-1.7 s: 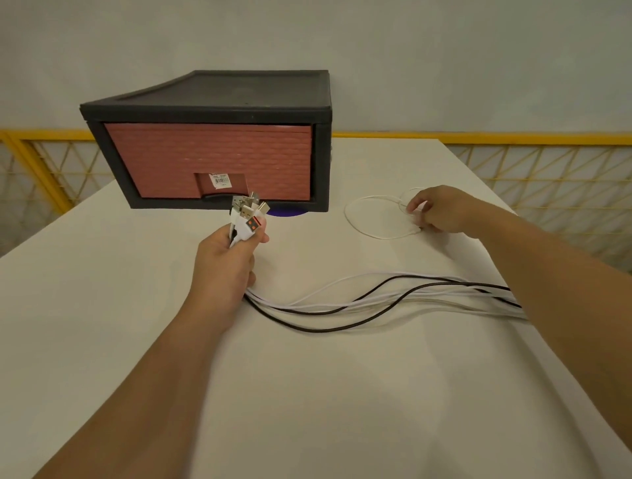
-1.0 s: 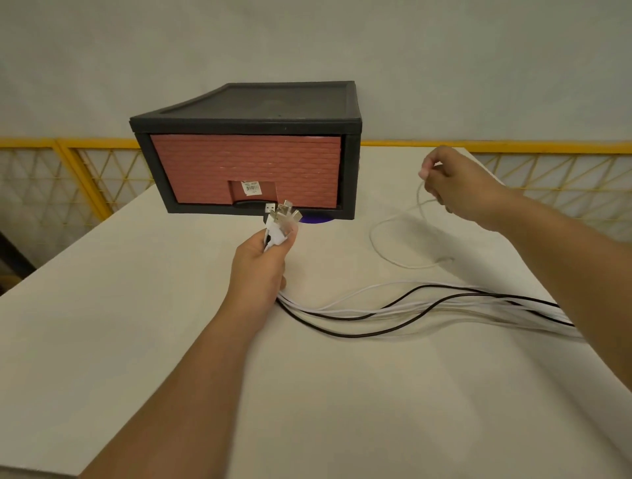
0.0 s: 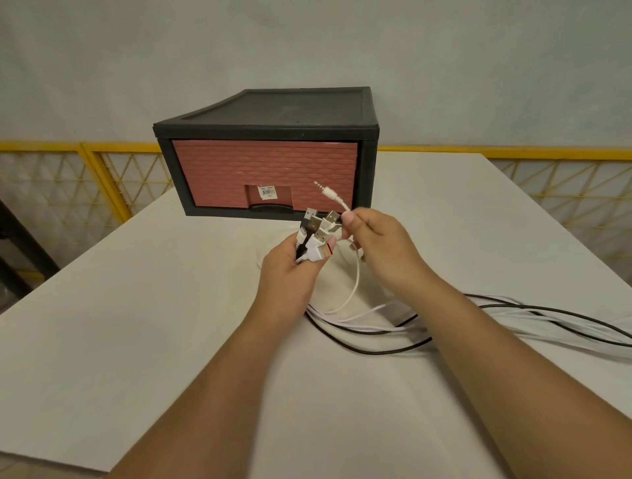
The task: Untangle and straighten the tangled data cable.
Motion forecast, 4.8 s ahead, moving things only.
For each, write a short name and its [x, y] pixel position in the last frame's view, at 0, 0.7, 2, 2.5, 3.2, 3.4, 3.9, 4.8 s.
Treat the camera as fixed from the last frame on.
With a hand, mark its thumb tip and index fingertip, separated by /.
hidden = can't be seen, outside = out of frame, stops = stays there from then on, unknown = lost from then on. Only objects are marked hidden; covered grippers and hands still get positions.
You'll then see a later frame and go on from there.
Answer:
bundle of black and white cables: [400, 331] [381, 332] [375, 322] [399, 310] [435, 311] [438, 318] [460, 327] [575, 338]
thin white audio cable: [354, 281] [319, 293] [313, 259] [344, 244] [443, 242] [447, 270] [460, 297] [326, 285]
left hand: [331, 236]/[329, 247] [311, 228]/[318, 240] [284, 216]/[302, 221] [265, 218]/[278, 233] [260, 228]/[274, 239] [246, 225]/[259, 234] [223, 211]/[242, 229] [211, 181]/[238, 205]
right hand: [344, 212]/[340, 238] [308, 262]/[311, 269] [322, 256]/[324, 268] [382, 222]/[360, 226] [574, 216]/[585, 215] outside/[629, 269] outside [329, 338]/[358, 209]

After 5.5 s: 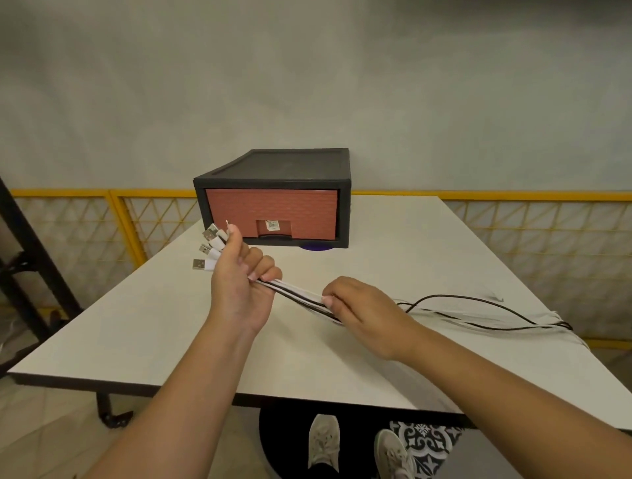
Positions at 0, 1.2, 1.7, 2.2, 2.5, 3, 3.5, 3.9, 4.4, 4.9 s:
bundle of black and white cables: [407, 309] [434, 316] [431, 312] [428, 322] [379, 339] [382, 317] [373, 307] [370, 308] [369, 298] [375, 306]
thin white audio cable: hidden [331, 286] [394, 280] [409, 284] [349, 297] [361, 283] [343, 281] [349, 286] [338, 277] [350, 285]
left hand: [235, 224]/[241, 259] [255, 229]/[268, 267] [246, 233]/[257, 267] [256, 240]/[266, 274] [247, 243]/[256, 276] [225, 232]/[233, 263] [209, 225]/[218, 255] [204, 225]/[211, 254] [203, 211]/[214, 237] [209, 215]/[219, 240]
right hand: [324, 297]/[326, 307] [343, 283]/[357, 291] [335, 299]/[338, 304] [346, 285]/[357, 298] [367, 277]/[366, 272] [413, 255]/[410, 253] [475, 252]/[482, 260] [504, 271]/[508, 279] [521, 272]/[520, 277] [537, 298]/[522, 298]

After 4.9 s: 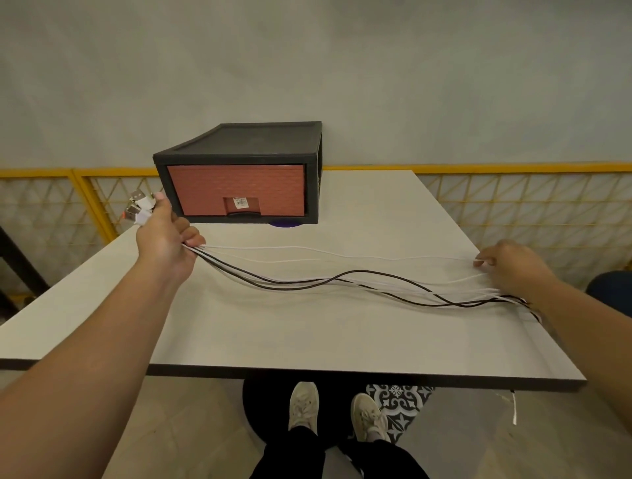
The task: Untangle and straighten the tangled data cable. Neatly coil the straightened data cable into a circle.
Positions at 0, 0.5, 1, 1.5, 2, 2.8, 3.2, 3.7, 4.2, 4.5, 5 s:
bundle of black and white cables: [336, 278] [338, 278] [338, 277] [341, 279] [334, 277] [326, 276] [372, 293] [344, 299] [315, 271] [325, 273] [319, 291]
left hand: [161, 192]/[172, 217] [161, 197]/[168, 226] [158, 196]/[165, 226] [169, 181]/[177, 208] [170, 188]/[177, 218] [175, 218]/[186, 241] [205, 215]/[221, 240] [205, 227]/[223, 252] [168, 222]/[187, 246] [188, 236]/[198, 254] [218, 239]/[194, 221]
right hand: [491, 267]/[478, 267] [497, 268]/[484, 269] [503, 265]/[489, 267] [390, 235]/[384, 230] [228, 255]/[246, 250] [336, 273]/[345, 271] [263, 300]/[264, 254] [253, 274]/[244, 258] [316, 274]/[329, 272] [339, 275]/[349, 277] [325, 291]/[337, 288]

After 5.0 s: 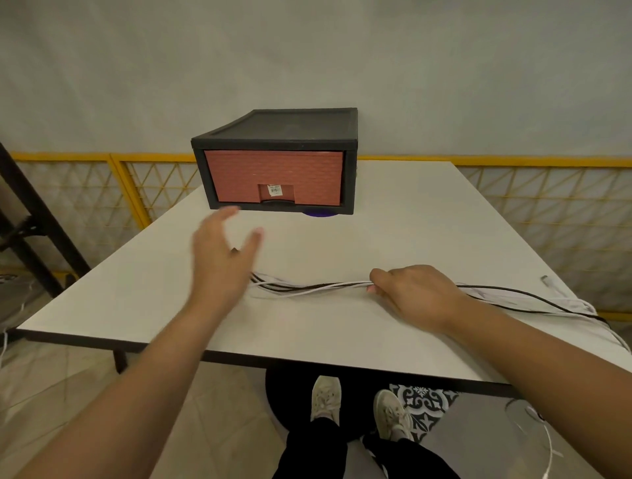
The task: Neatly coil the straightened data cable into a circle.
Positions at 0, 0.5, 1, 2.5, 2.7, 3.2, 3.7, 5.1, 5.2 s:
bundle of black and white cables: [360, 284] [369, 272] [363, 270] [373, 265] [338, 268] [343, 267] [345, 274] [403, 269] [401, 271]
left hand: [261, 226]/[236, 206] [304, 271]/[282, 281] [286, 263]/[274, 270] [293, 267]/[275, 277] [293, 271]/[278, 276] [296, 268]/[278, 274] [295, 269]/[283, 271] [292, 267]/[274, 278] [294, 267]/[275, 276]
right hand: [368, 284]/[379, 283] [379, 273]/[394, 277] [380, 270]/[393, 276] [390, 268]/[383, 268] [339, 269]/[329, 262] [345, 266]/[336, 265] [352, 274]/[351, 277] [323, 262]/[325, 261] [324, 260]/[326, 260]

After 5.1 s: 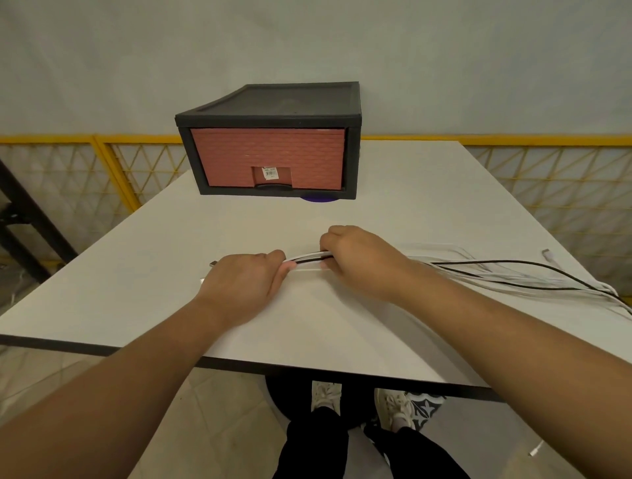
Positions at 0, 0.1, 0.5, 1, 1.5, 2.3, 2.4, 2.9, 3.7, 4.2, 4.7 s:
bundle of black and white cables: [415, 262] [413, 263] [413, 261] [375, 247] [384, 247] [363, 261] [365, 262] [394, 253] [393, 248] [439, 251] [385, 253]
left hand: [290, 260]/[270, 272] [293, 260]/[272, 270] [291, 262]/[269, 275] [292, 258]/[271, 271] [288, 257]/[269, 271] [289, 257]/[272, 271] [289, 258]/[270, 273] [286, 263]/[268, 270] [258, 247]/[244, 256] [271, 250]/[250, 256] [267, 245]/[243, 262]
right hand: [325, 253]/[326, 252] [326, 251]/[328, 251] [345, 257]/[335, 255] [408, 247]/[393, 236] [394, 252]/[400, 258] [355, 271]/[358, 273] [359, 270]/[357, 273] [435, 260]/[435, 272] [516, 258]/[525, 261] [328, 261]/[327, 224] [289, 245]/[294, 244]

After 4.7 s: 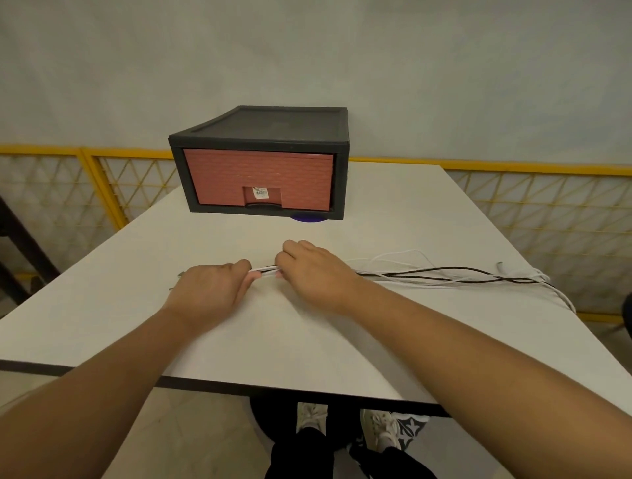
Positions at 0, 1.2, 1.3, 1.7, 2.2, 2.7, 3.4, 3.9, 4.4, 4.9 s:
bundle of black and white cables: [370, 275] [371, 266] [373, 277] [379, 275] [374, 272] [401, 277] [336, 269] [350, 268] [364, 271] [363, 271]
left hand: [257, 266]/[233, 282] [253, 267]/[240, 269] [253, 266]/[240, 269] [257, 271]/[240, 272] [252, 275]/[243, 270] [254, 265]/[241, 269] [253, 265]/[242, 267] [252, 267]/[238, 269] [252, 266]/[234, 271] [244, 267]/[222, 274]
right hand: [279, 266]/[283, 265] [422, 258]/[434, 271] [403, 254]/[410, 264] [301, 284]/[303, 284] [298, 271]/[296, 258] [328, 262]/[323, 274] [336, 291]/[345, 309] [359, 262]/[380, 276] [433, 248]/[441, 256] [513, 261]/[506, 259]

